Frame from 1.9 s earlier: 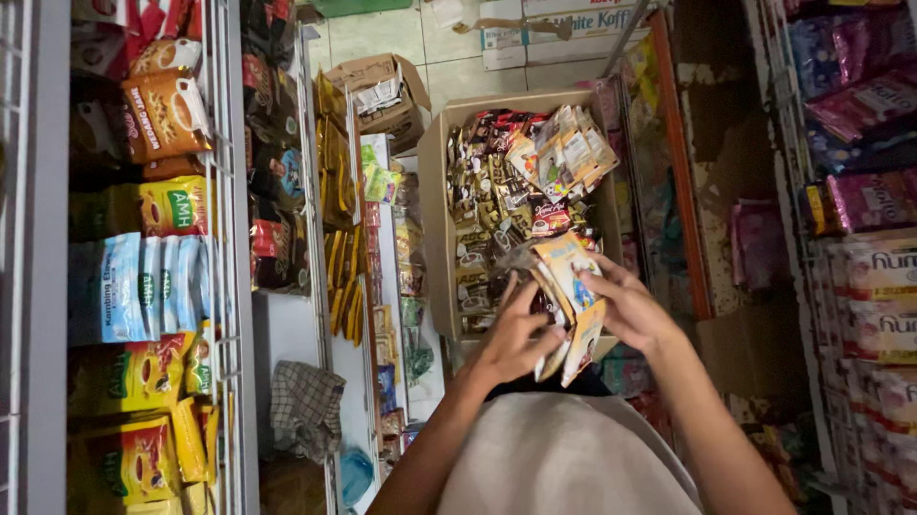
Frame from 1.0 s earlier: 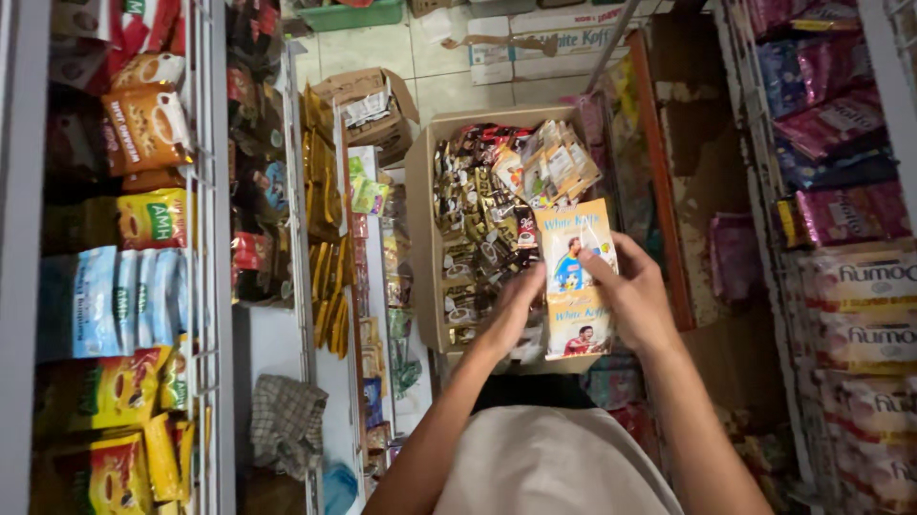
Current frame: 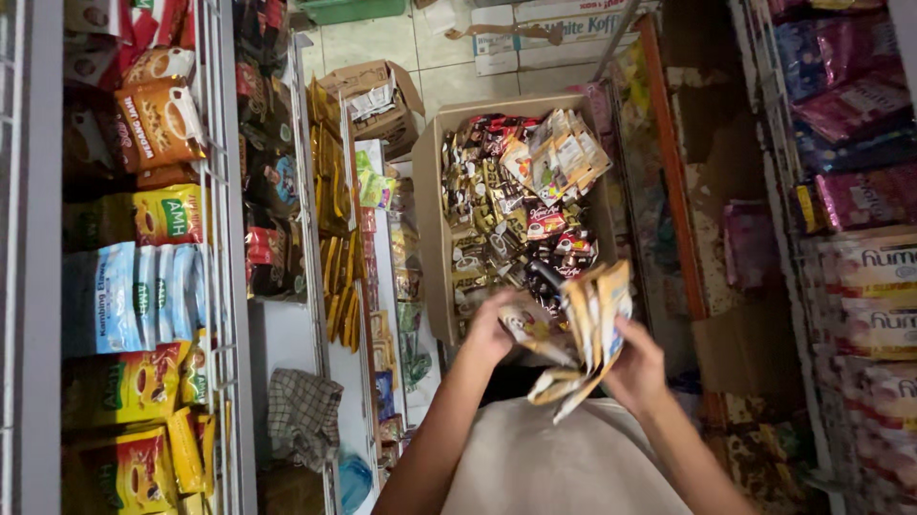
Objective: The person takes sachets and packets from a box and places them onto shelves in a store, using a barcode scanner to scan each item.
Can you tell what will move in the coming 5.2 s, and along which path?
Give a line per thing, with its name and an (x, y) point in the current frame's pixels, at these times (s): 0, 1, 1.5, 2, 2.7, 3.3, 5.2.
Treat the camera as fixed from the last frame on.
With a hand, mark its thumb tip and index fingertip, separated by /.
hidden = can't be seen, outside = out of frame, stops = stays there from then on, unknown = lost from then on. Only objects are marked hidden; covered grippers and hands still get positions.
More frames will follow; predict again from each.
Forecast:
orange and white White Koffie sachet strip: (585, 336) (563, 287) (538, 289) (526, 392) outside hidden hidden
left hand: (512, 291)/(520, 286) (531, 317)/(532, 296) (537, 353)/(496, 307) (559, 514)/(501, 434) unknown
right hand: (623, 322)/(595, 313) (589, 256)/(561, 254) (553, 264)/(535, 258) (523, 360)/(514, 345) outside unknown

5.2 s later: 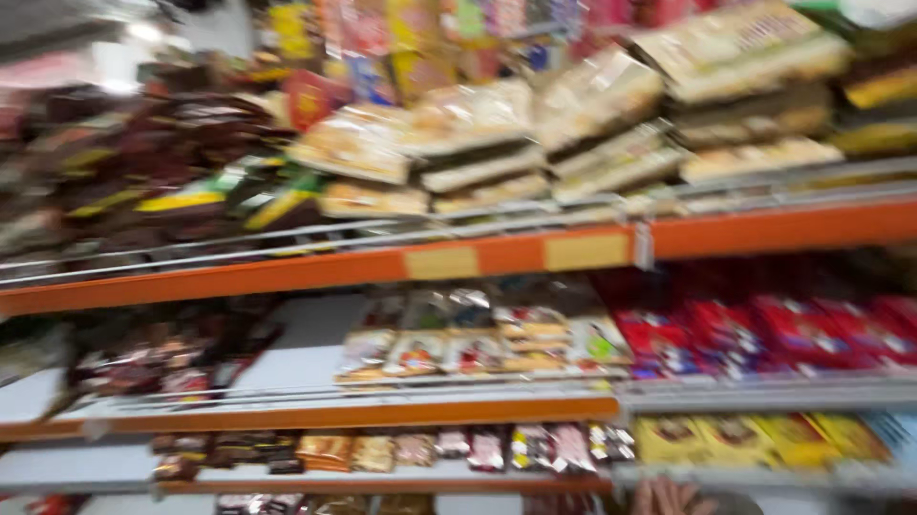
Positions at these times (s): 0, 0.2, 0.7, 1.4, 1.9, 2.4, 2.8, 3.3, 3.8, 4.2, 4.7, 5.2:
left hand: (678, 482)/(710, 476) outside outside outside outside outside outside outside outside outside outside outside
right hand: (701, 455)/(655, 427) outside outside outside outside outside outside outside outside outside outside outside

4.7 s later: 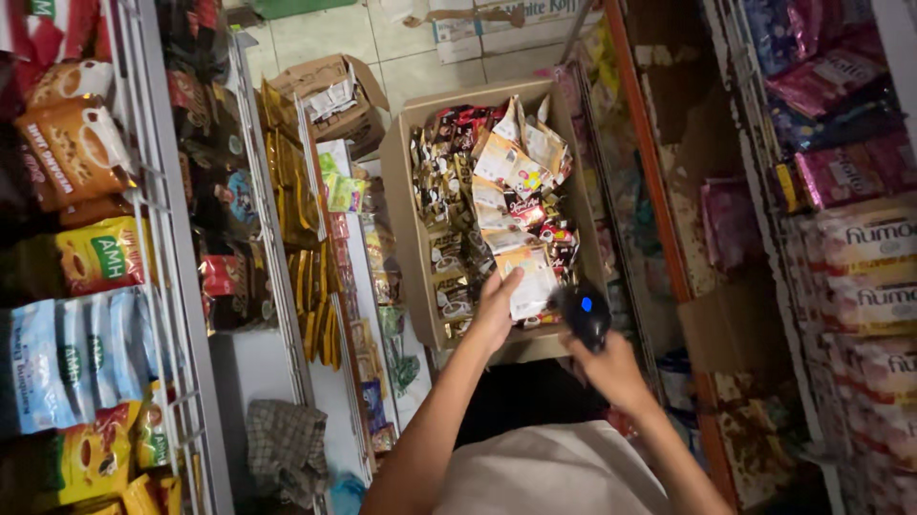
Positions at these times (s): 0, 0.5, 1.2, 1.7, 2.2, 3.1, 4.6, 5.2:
orange and white White Koffie sachet strip: (507, 215) (531, 228) (563, 282) (557, 268) (551, 249) (547, 245) (541, 234) (549, 250)
black handheld barcode scanner: (585, 316) (580, 357) (589, 283) (593, 282) (581, 353) (567, 358) (563, 349) (590, 277)
left hand: (519, 272)/(526, 261) (539, 273)/(546, 260) (541, 346)/(557, 339) (545, 274)/(556, 265) (540, 255)/(549, 249) (539, 257)/(547, 251) (529, 265)/(536, 256) (527, 291)/(536, 283)
right hand: (567, 340)/(572, 347) (570, 381)/(580, 393) (575, 313)/(585, 301) (583, 316)/(593, 302) (577, 381)/(584, 385) (566, 385)/(571, 384) (567, 378)/(572, 348) (583, 287)/(584, 289)

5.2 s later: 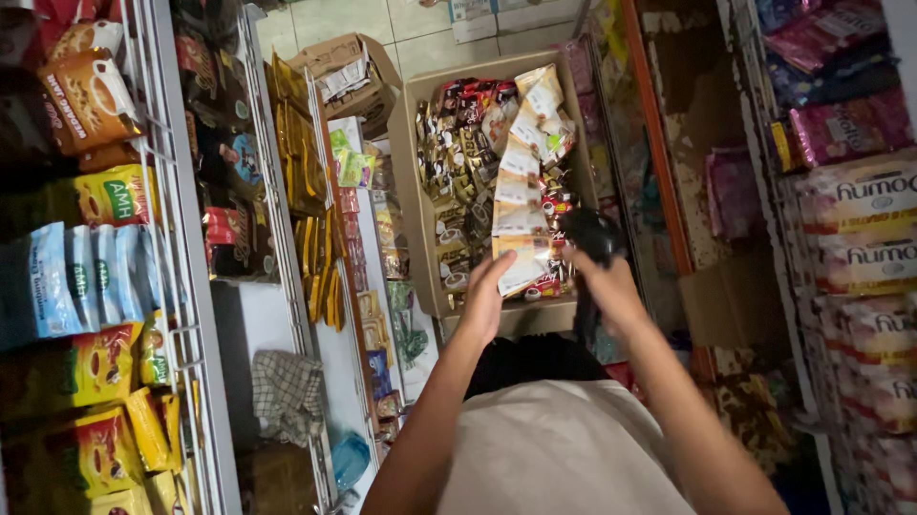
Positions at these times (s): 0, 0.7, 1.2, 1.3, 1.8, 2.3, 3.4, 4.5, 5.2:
orange and white White Koffie sachet strip: (519, 207) (522, 225) (525, 209) (524, 207) (532, 223) (540, 220) (520, 196) (535, 212) (539, 235)
black handheld barcode scanner: (590, 250) (583, 227) (559, 313) (560, 310) (602, 228) (593, 212) (571, 294) (575, 273) (609, 247)
left hand: (509, 256)/(521, 249) (515, 227)/(535, 225) (516, 207)/(534, 199) (513, 205)/(532, 197) (535, 272)/(550, 266) (514, 253)/(535, 256) (510, 214)/(519, 205) (529, 229)/(541, 228) (529, 249)/(546, 250)
right hand: (566, 253)/(569, 255) (555, 251)/(564, 236) (544, 335)/(550, 301) (547, 334)/(551, 301) (572, 232)/(575, 228) (564, 236)/(566, 219) (557, 319)/(563, 289) (560, 301)/(565, 271) (587, 250)/(587, 253)

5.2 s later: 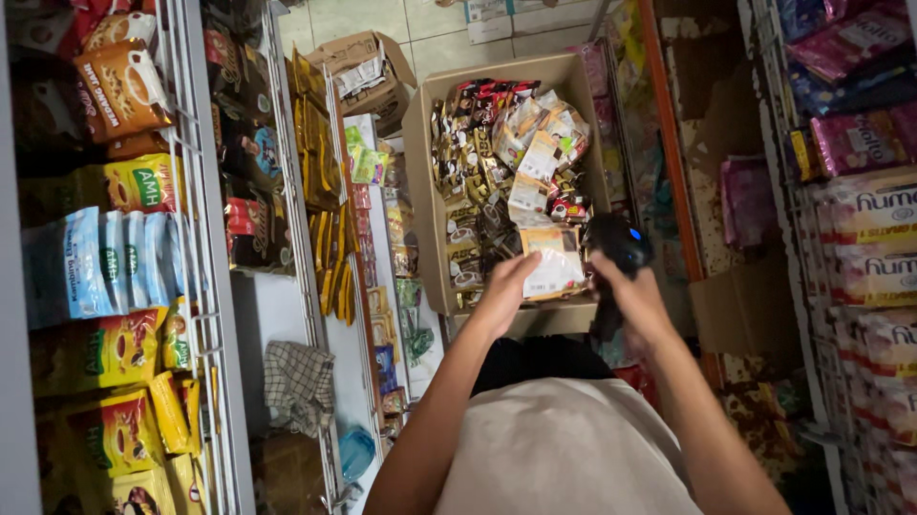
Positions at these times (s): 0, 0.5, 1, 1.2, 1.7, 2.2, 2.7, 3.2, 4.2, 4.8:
orange and white White Koffie sachet strip: (546, 243) (546, 269) (532, 217) (525, 221) (526, 216) (546, 268) (534, 284) (528, 258) (554, 296) (541, 254)
black handheld barcode scanner: (616, 257) (600, 233) (601, 198) (582, 256) (571, 297) (596, 246) (579, 258) (580, 248) (594, 262) (583, 265)
left hand: (536, 256)/(552, 258) (528, 295)/(541, 290) (528, 208)/(542, 203) (514, 207)/(530, 200) (511, 204)/(526, 200) (547, 283)/(554, 271) (542, 309)/(544, 294) (522, 253)/(533, 249) (558, 319)/(561, 300) (539, 248)/(545, 241)
right hand: (594, 259)/(593, 263) (571, 247)/(579, 230) (576, 227)/(587, 201) (569, 285)/(576, 263) (561, 323)/(567, 283) (581, 242)/(576, 242) (557, 258)/(547, 259) (561, 271)/(572, 252) (571, 267)/(573, 259) (571, 294)/(578, 266)

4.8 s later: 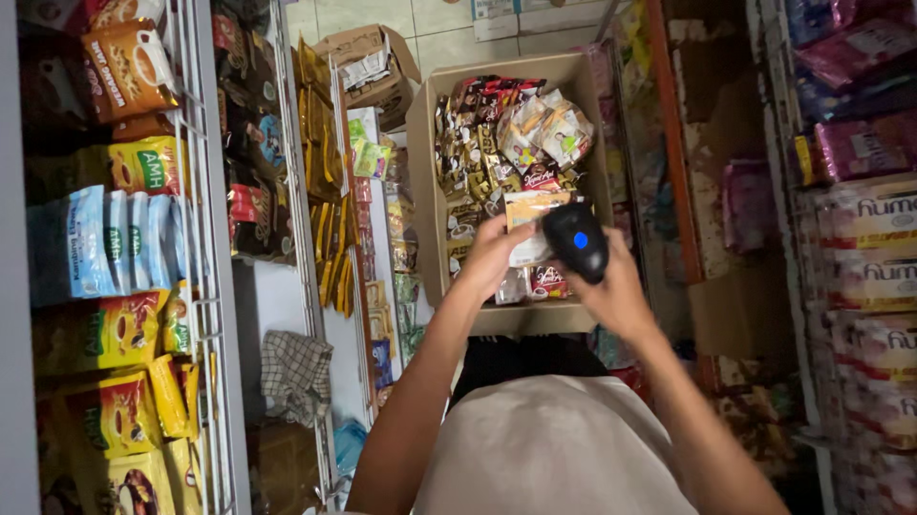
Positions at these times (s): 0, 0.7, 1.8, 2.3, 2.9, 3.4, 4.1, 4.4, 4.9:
orange and white White Koffie sachet strip: (533, 232) (530, 214) (551, 236) (523, 209) (488, 225) (494, 211) (539, 252) (568, 234) (578, 287)
black handheld barcode scanner: (576, 243) (574, 293) (612, 235) (570, 294) (576, 274) (579, 227) hidden hidden hidden
left hand: (532, 226)/(537, 219) (524, 211)/(532, 202) (546, 238)/(558, 239) (517, 211)/(530, 207) (499, 238)/(497, 222) (494, 215)/(499, 205) (527, 304)/(557, 275) (497, 300)/(505, 288) (533, 282)/(527, 257)
right hand: (563, 273)/(571, 245) (561, 318)/(566, 291) (583, 256)/(586, 235) (552, 322)/(553, 302) (572, 263)/(563, 270) (551, 246)/(530, 253) (561, 214)/(533, 213) (585, 225)/(573, 203) (614, 280)/(602, 250)

